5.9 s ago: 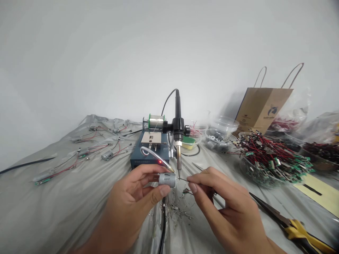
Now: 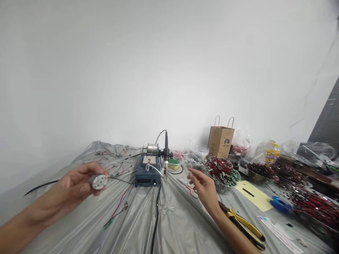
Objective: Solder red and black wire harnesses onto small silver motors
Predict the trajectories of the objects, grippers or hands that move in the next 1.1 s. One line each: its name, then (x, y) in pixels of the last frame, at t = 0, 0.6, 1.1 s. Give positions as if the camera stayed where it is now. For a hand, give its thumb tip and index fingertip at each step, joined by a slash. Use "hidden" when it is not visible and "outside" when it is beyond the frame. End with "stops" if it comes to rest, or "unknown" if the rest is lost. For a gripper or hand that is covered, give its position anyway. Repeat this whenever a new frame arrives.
right hand: (190, 174)/(187, 171) (190, 180)/(186, 180) (191, 180)/(187, 180)

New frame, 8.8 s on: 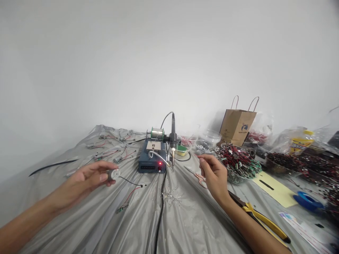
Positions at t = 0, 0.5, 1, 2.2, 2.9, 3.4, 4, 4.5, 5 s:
red and black wire harness with green board: (133, 190) (129, 193) stops

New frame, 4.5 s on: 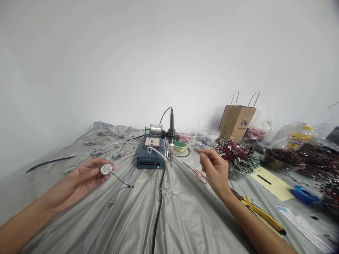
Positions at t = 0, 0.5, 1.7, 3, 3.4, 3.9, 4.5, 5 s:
small silver motor: (106, 169) (106, 169) (108, 167) (163, 171) (164, 169) stops
red and black wire harness with green board: (124, 188) (124, 188) (126, 186) (176, 193) (175, 185) (175, 182) stops
short red wire: (199, 151) (198, 150) (197, 151) (179, 167) (177, 167) (178, 167) (175, 166) (175, 166)
left hand: (102, 168)/(107, 161) (101, 168)/(107, 161) (102, 170)/(107, 160) (167, 171)/(164, 166) (166, 169)/(164, 163) stops
right hand: (201, 153)/(198, 153) (201, 153)/(198, 152) (199, 153)/(196, 154) (182, 168)/(179, 171) (180, 168)/(178, 171) (180, 165)/(179, 170) stops

